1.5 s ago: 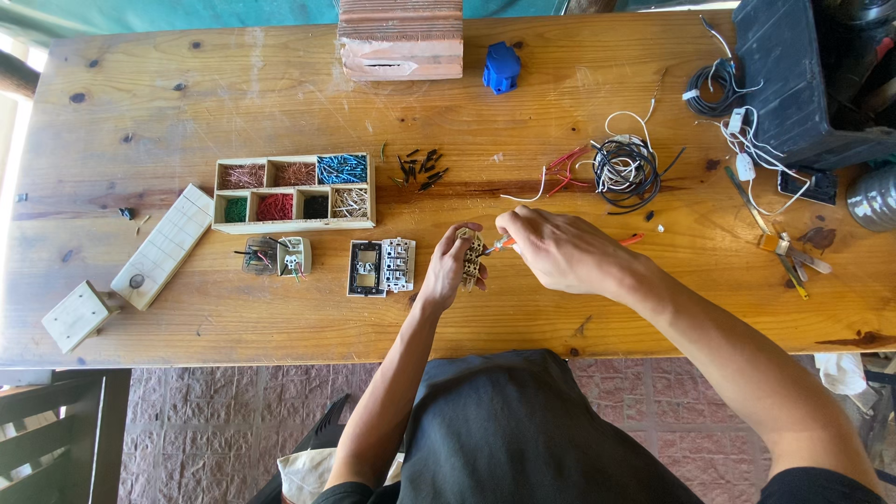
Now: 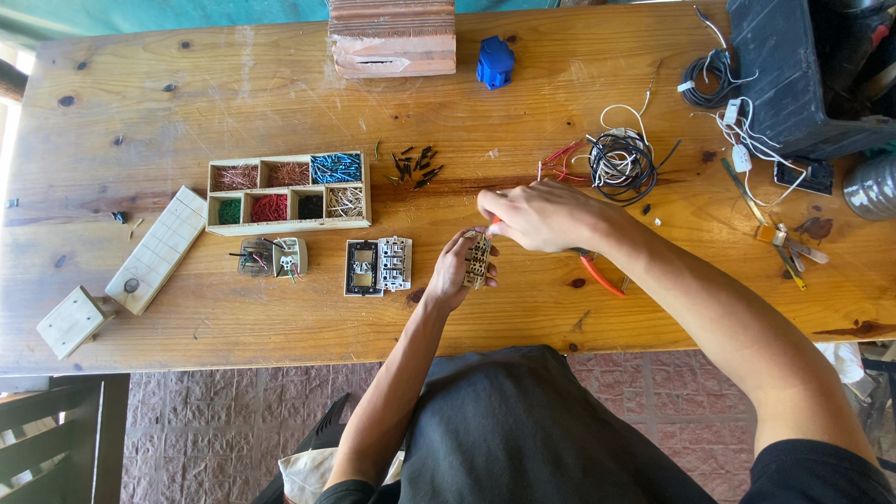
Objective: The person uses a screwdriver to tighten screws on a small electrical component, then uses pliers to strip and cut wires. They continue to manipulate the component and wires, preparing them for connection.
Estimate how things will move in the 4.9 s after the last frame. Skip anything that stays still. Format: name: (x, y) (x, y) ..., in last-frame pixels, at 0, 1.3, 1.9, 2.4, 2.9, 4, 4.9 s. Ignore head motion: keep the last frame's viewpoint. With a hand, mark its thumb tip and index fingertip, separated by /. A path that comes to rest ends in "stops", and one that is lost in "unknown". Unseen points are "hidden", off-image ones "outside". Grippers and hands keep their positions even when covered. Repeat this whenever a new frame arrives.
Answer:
right hand: (495, 222)/(484, 207) (501, 229)/(488, 207) (512, 232)/(491, 204) (492, 224)/(510, 215) (502, 229)/(495, 212) (500, 224)/(494, 209) (497, 240)/(483, 211)

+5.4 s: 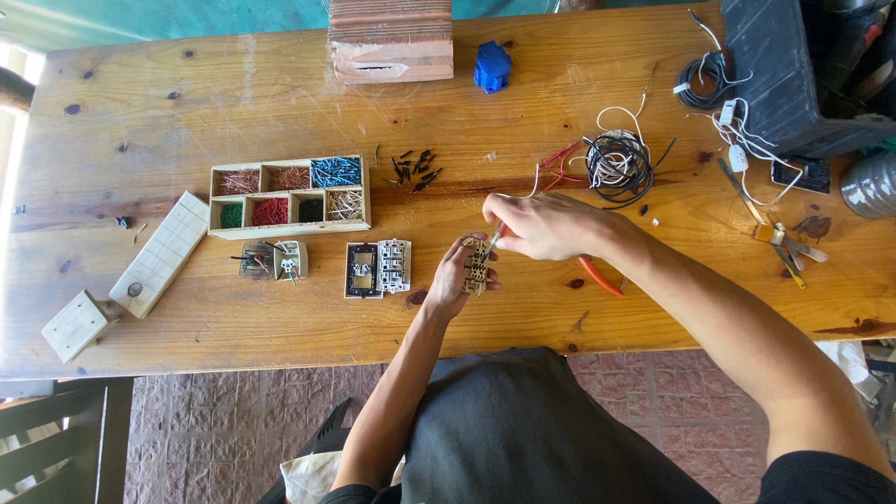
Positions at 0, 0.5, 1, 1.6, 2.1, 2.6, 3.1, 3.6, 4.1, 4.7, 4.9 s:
right hand: (500, 236)/(481, 204) (490, 237)/(501, 232) (502, 240)/(481, 215) (507, 237)/(492, 221) (503, 241)/(494, 232) (506, 229)/(509, 229) (518, 228)/(512, 219) (506, 225)/(489, 204) (492, 228)/(495, 215) (506, 230)/(496, 216) (494, 233)/(486, 211)

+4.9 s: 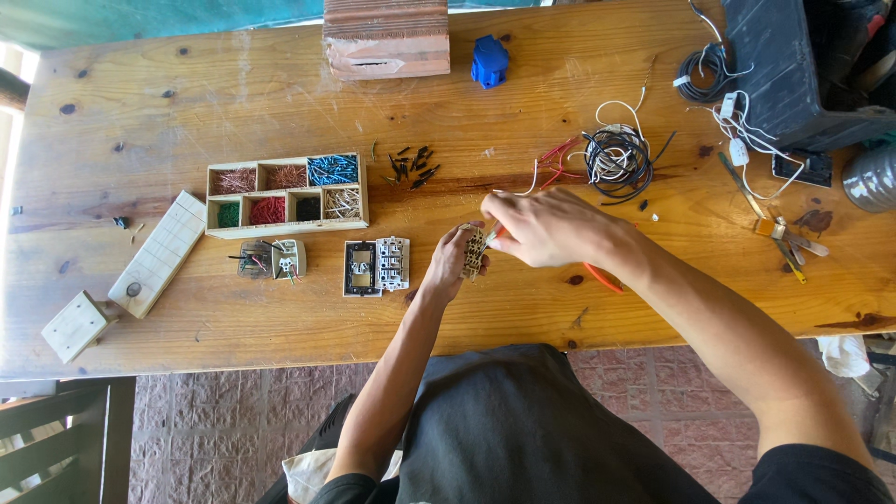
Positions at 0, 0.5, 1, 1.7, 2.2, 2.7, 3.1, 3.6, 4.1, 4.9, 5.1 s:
right hand: (493, 232)/(485, 209) (495, 228)/(491, 208) (499, 233)/(487, 217) (497, 234)/(488, 219) (496, 225)/(483, 200) (499, 220)/(478, 191) (492, 217)/(508, 211) (508, 226)/(485, 194) (484, 219)/(518, 221) (502, 238)/(479, 195) (487, 226)/(514, 223)

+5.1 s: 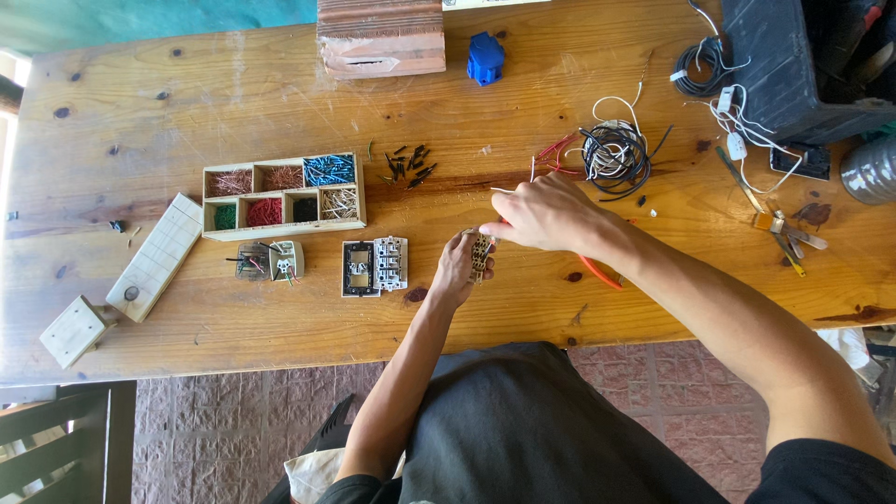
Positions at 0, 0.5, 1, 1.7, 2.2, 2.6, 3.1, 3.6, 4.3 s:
beige electrical socket module: (479, 256) (477, 256) (476, 258) (469, 259) (463, 262) (460, 260) (455, 252) (441, 250) (460, 255)
orange-handled screwdriver: (501, 224) (502, 227) (505, 237) (507, 249) (496, 263) (494, 265) (498, 254) (522, 232) (511, 249)
left hand: (478, 231)/(485, 230) (473, 233)/(483, 230) (473, 233)/(483, 230) (467, 234)/(471, 232) (460, 239)/(467, 237) (460, 239)/(462, 235) (455, 232)/(460, 230) (428, 225)/(444, 225) (444, 233)/(456, 231)
right hand: (484, 224)/(511, 221) (490, 224)/(511, 225) (507, 231)/(490, 214) (496, 245)/(510, 247) (499, 264)/(499, 259) (499, 262)/(509, 270) (502, 255)/(507, 263) (530, 248)/(529, 236) (518, 268)/(523, 254)

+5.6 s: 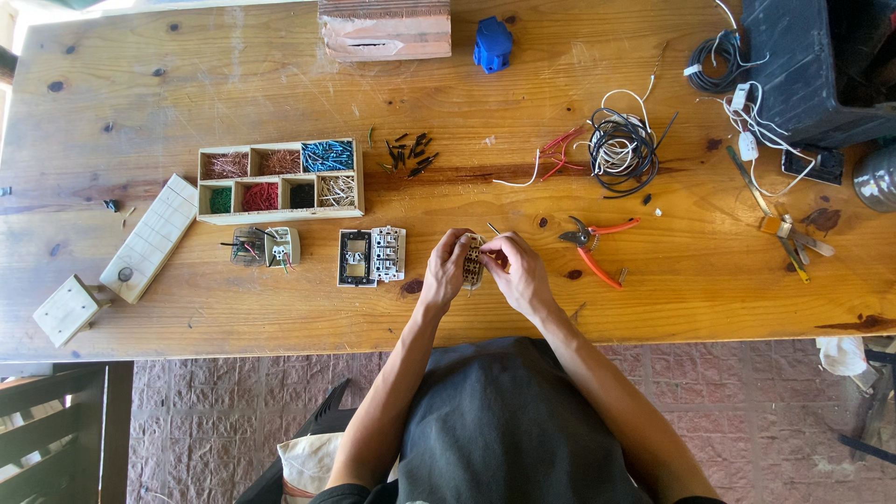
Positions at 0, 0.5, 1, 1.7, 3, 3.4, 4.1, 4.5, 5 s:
beige electrical socket module: (472, 260) (473, 258) (468, 256) (490, 270) (531, 270) stops
coil of black wire: (624, 154) (624, 154) (624, 154) (624, 154) (624, 154) (604, 158) (602, 156) (595, 158) (582, 173)
left hand: (467, 235)/(477, 236) (460, 229)/(470, 227) (457, 231)/(468, 229) (477, 250)/(484, 236) (550, 241)/(556, 239) (577, 238)/(586, 237) (596, 216)/(597, 209) (609, 176)/(615, 172) (558, 149)/(570, 152)
right hand: (478, 256)/(484, 250) (482, 251)/(484, 251) (492, 252)/(493, 238) (498, 270)/(497, 260) (620, 248)/(613, 246) (636, 203)/(634, 192) (626, 186)/(629, 186) (614, 191)/(617, 183) (634, 185)/(637, 166)

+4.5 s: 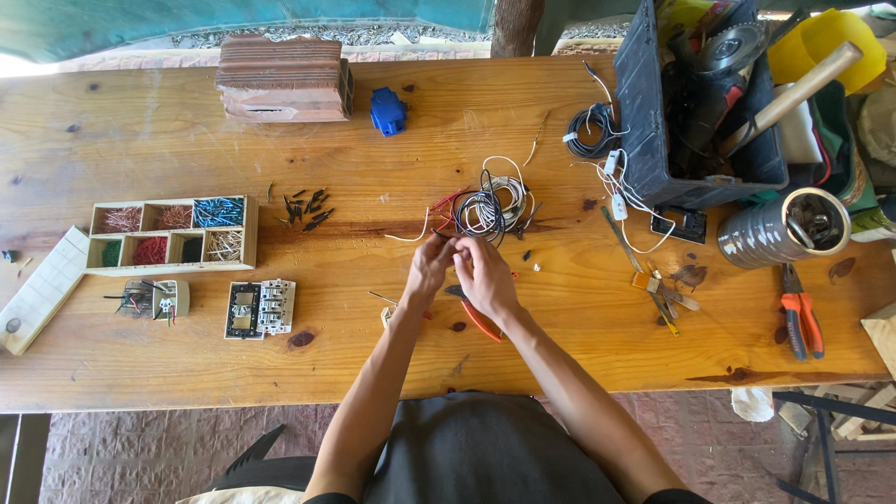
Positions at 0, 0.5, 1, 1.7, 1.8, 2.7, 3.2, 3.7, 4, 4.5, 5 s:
coil of black wire: (484, 214) (474, 228) (499, 218) (513, 217) (514, 217) (512, 219) (497, 251) (505, 265) stops
left hand: (455, 241)/(464, 237) (397, 218)/(410, 220) (313, 230)/(324, 231) (396, 249)/(398, 251) (402, 252)/(401, 247) (384, 287)/(385, 289) (395, 315)/(389, 315) stops
right hand: (457, 256)/(458, 248) (483, 249)/(495, 229) (523, 216)/(546, 205) (529, 246)/(538, 242) (521, 255)/(528, 257) (410, 304)/(407, 310) (412, 356)/(400, 367) (411, 366)/(399, 373) stops

